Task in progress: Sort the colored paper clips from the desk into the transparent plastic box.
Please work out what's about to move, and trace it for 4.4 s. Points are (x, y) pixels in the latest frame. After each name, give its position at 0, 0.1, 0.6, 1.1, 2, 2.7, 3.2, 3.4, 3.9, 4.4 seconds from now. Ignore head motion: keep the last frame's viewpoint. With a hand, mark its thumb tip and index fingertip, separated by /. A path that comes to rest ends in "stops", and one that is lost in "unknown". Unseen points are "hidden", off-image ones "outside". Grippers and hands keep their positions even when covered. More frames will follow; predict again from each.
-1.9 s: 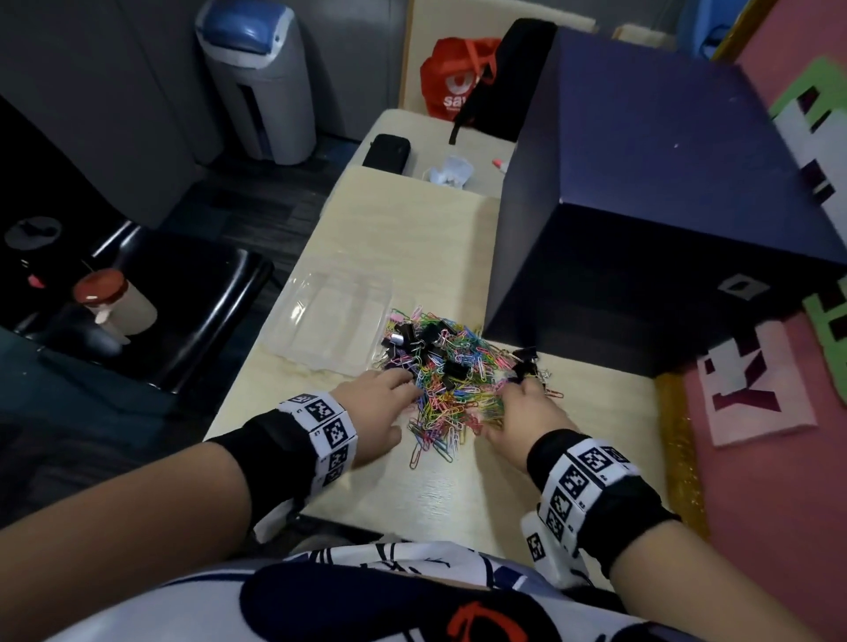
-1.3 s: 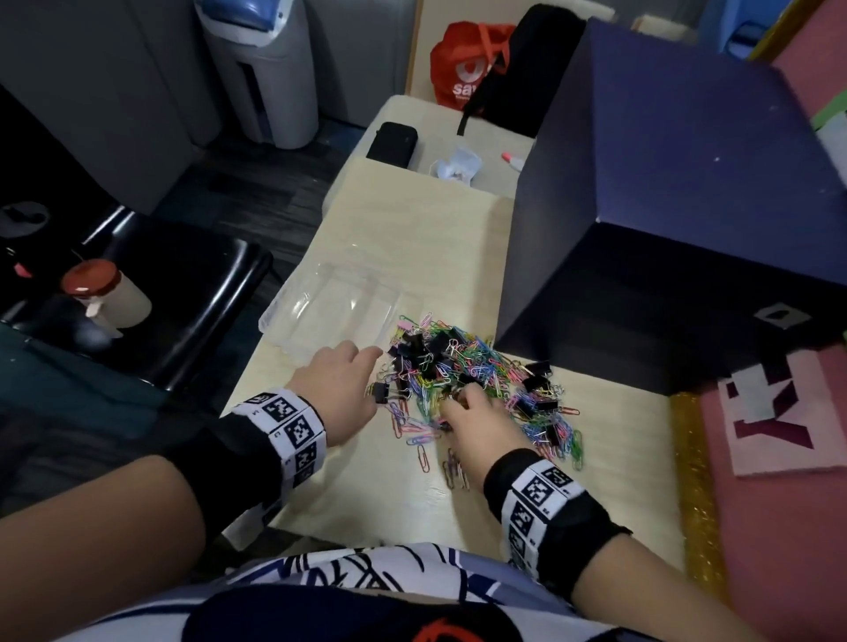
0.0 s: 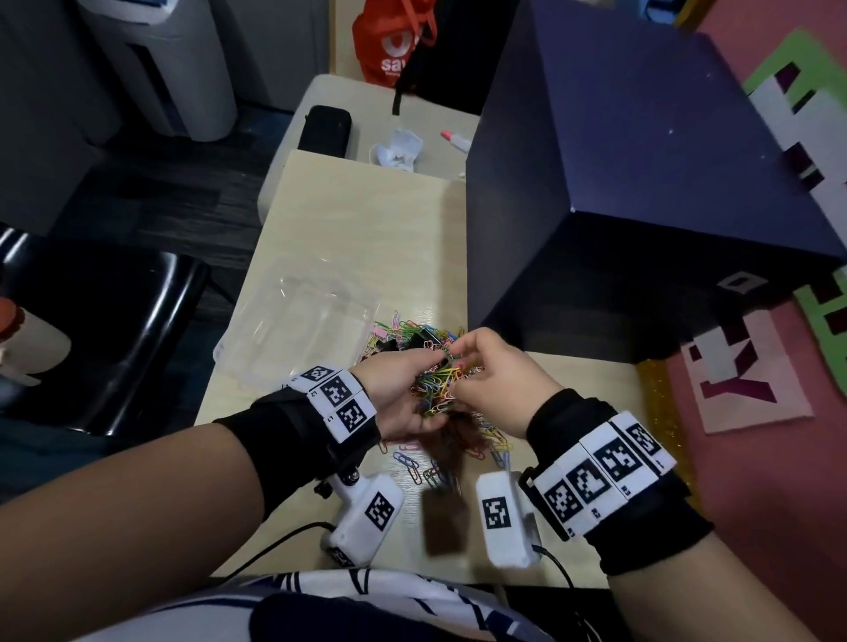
bunch of colored paper clips: (438, 385) (437, 390) (419, 395) (380, 378) (388, 384) hidden hidden hidden hidden hidden
left hand: (446, 354)/(460, 363) (447, 360)/(460, 365) (438, 361)/(436, 371) (401, 338)/(393, 365) (396, 333)/(420, 359) (400, 348)/(397, 335) (423, 396)/(431, 367) (418, 403)/(415, 386) (431, 363)/(432, 370) (442, 339)/(457, 358)
right hand: (449, 383)/(443, 353) (459, 376)/(448, 361) (424, 380)/(425, 378) (427, 363)/(431, 369) (412, 328)/(410, 340) (449, 373)/(464, 345) (522, 392)/(505, 380) (483, 375)/(480, 345) (461, 388)/(466, 371) (420, 386)/(425, 357)

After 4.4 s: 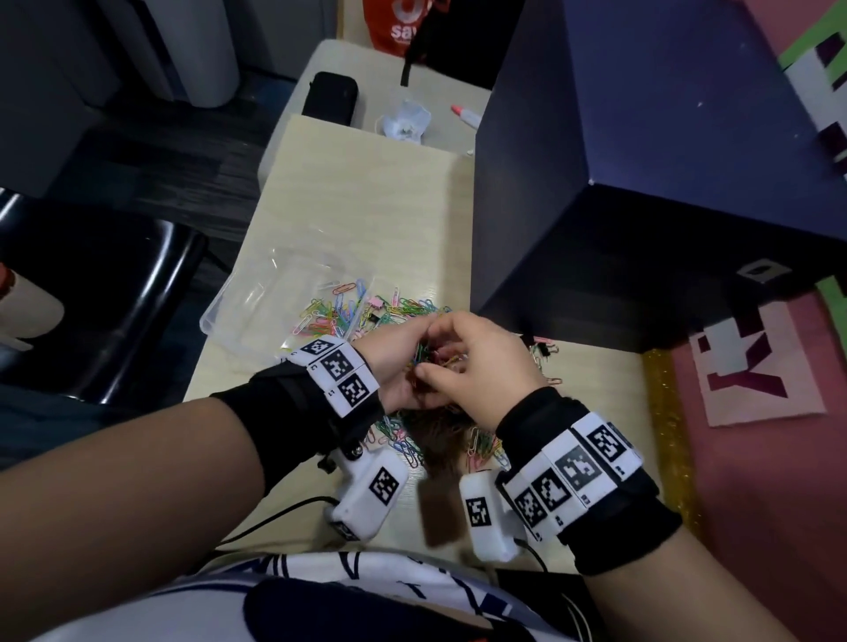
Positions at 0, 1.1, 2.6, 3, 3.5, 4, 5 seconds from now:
bunch of colored paper clips: hidden hidden (447, 337) (399, 359) (326, 322) hidden hidden
bunch of colored paper clips: hidden hidden hidden hidden hidden (439, 349) (384, 351)
left hand: (443, 318)/(458, 338) (411, 302)/(427, 332) (414, 290)/(430, 325) (407, 321)/(411, 337) (327, 248)/(336, 277) (381, 284)/(399, 317) (391, 324)/(415, 332)
right hand: (419, 365)/(425, 336) (473, 359)/(465, 354) (430, 348)/(438, 326) (441, 352)/(449, 333) (435, 394)/(441, 365) (448, 350)/(451, 346) (443, 393)/(440, 371)

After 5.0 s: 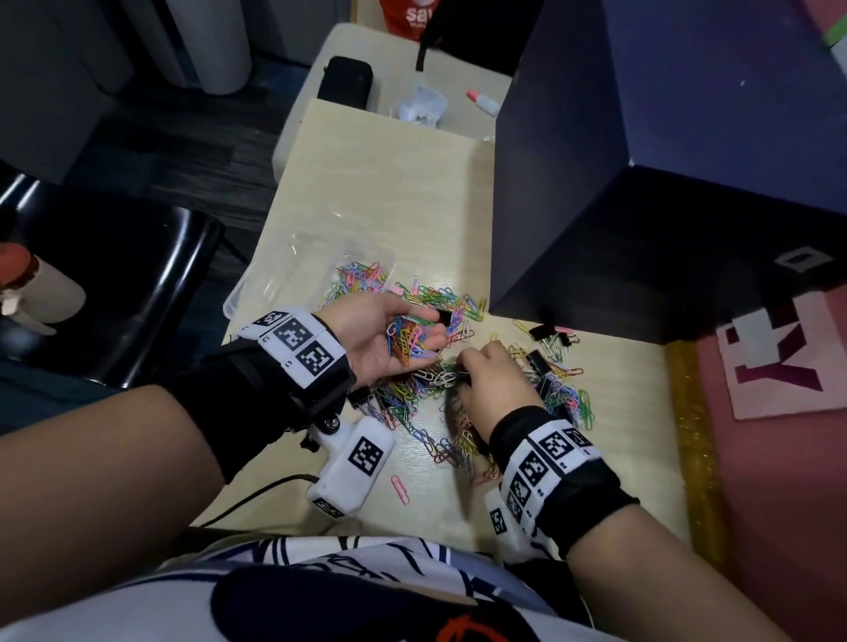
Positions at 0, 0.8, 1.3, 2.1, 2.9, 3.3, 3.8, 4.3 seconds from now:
bunch of colored paper clips: (406, 339) (418, 333) (394, 338) (399, 334) (434, 347) (446, 348) (451, 353) (448, 356)
large black binder clip: hidden hidden hidden (486, 342) (562, 354) (601, 359) stops
black binder clip: hidden hidden hidden (482, 438) (482, 438) (486, 428) (597, 372) hidden
left hand: (413, 311)/(437, 319) (402, 274)/(429, 316) (391, 305)/(411, 321) (401, 299)/(418, 318) (442, 313)/(456, 325) (454, 314)/(468, 332) (457, 320)/(472, 338) (456, 323)/(471, 342)
right hand: (463, 382)/(459, 360) (427, 341)/(426, 325) (427, 386)/(433, 346) (498, 337)/(495, 345) (567, 362)/(575, 343) (480, 439)/(471, 407) (596, 375)/(593, 355) (537, 396)/(533, 367)

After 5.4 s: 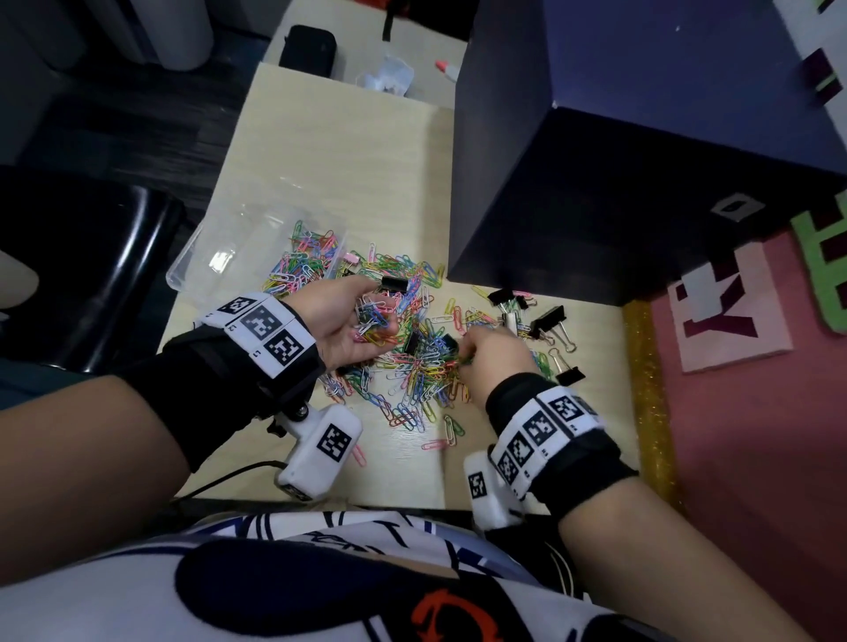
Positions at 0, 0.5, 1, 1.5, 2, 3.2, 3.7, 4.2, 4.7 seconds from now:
bunch of colored paper clips: (375, 318) (393, 322) (370, 311) (368, 309) (379, 305) (375, 300) (366, 303) (373, 303) (297, 246)
black binder clip: hidden hidden hidden (447, 340) (462, 336) (486, 304) hidden hidden hidden
left hand: (379, 284)/(396, 302) (395, 279)/(415, 307) (371, 284)/(380, 299) (369, 283)/(374, 293) (382, 281)/(390, 292) (375, 277)/(382, 289) (366, 274)/(373, 285) (375, 276)/(379, 288) (298, 221)/(303, 223)
right hand: (470, 364)/(460, 356) (409, 307)/(413, 297) (440, 284)/(430, 288) (462, 347)/(446, 333) (477, 345)/(491, 332) (490, 312)/(500, 289) (436, 334)/(422, 322) (422, 357)/(455, 313) (426, 349)/(411, 329)

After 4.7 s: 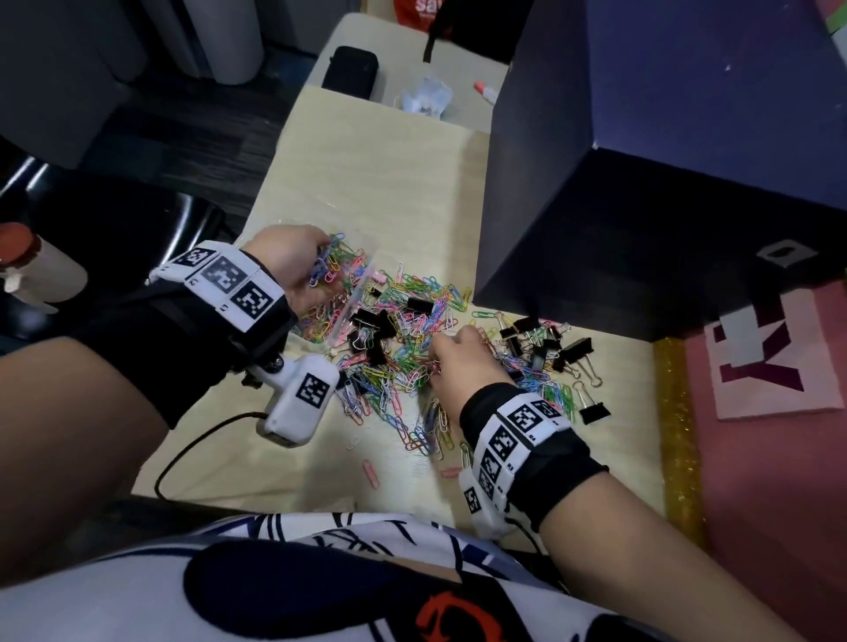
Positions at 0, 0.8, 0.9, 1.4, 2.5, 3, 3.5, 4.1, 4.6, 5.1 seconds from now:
bunch of colored paper clips: hidden (390, 338) (386, 342) (329, 272) hidden hidden hidden hidden hidden hidden
left hand: (331, 242)/(336, 245) (406, 309)/(420, 321) (401, 310)/(412, 320) (317, 208)/(339, 242) (322, 303)/(324, 305) (323, 292)/(324, 278) (336, 286)/(350, 277) (305, 290)/(328, 284) (377, 349)/(391, 338) (385, 350)/(395, 339)
right hand: (447, 375)/(434, 353) (380, 335)/(384, 314) (393, 321)/(394, 302) (400, 370)/(412, 343) (391, 363)/(403, 346) (393, 361)/(404, 345) (395, 358)/(403, 343) (414, 352)/(422, 344) (449, 382)/(440, 354) (457, 433)/(474, 385)

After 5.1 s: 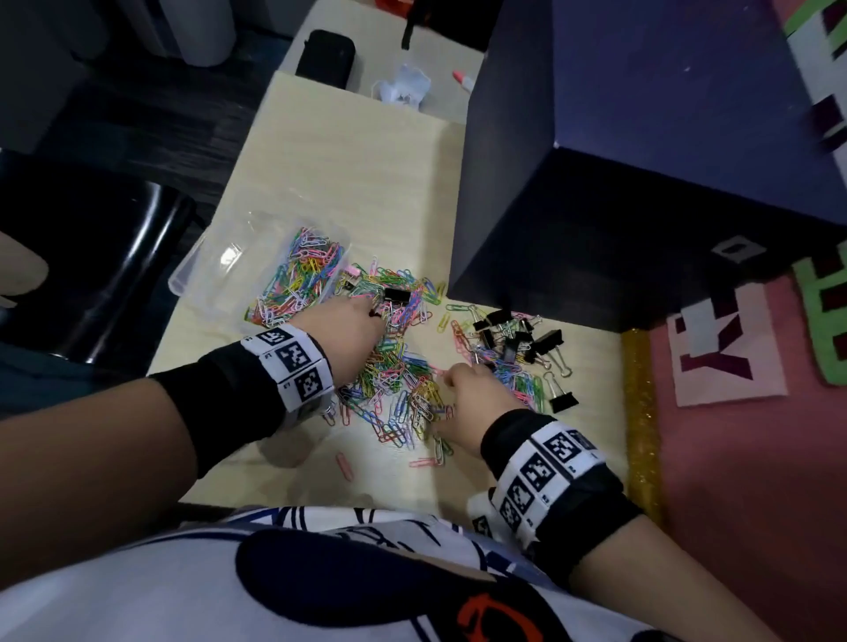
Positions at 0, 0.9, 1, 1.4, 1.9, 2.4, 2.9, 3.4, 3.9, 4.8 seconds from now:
bunch of colored paper clips: hidden (394, 386) (394, 386) (396, 383) (394, 374) (384, 373) (396, 362) (383, 335) (349, 330) (359, 336)
left hand: (357, 343)/(367, 332) (350, 435)/(362, 368) (350, 450)/(365, 366) (355, 430)/(368, 366) (372, 399)/(370, 363) (344, 387)/(365, 363) (385, 342)/(386, 346) (397, 309)/(417, 334) (364, 290)/(360, 316) (370, 297)/(377, 322)
right hand: (429, 423)/(447, 376) (415, 389)/(425, 342) (407, 403)/(413, 340) (414, 387)/(429, 333) (389, 386)/(425, 338) (383, 394)/(408, 349) (431, 381)/(422, 359) (379, 340)/(383, 311) (411, 418)/(430, 360) (435, 354)/(420, 344)

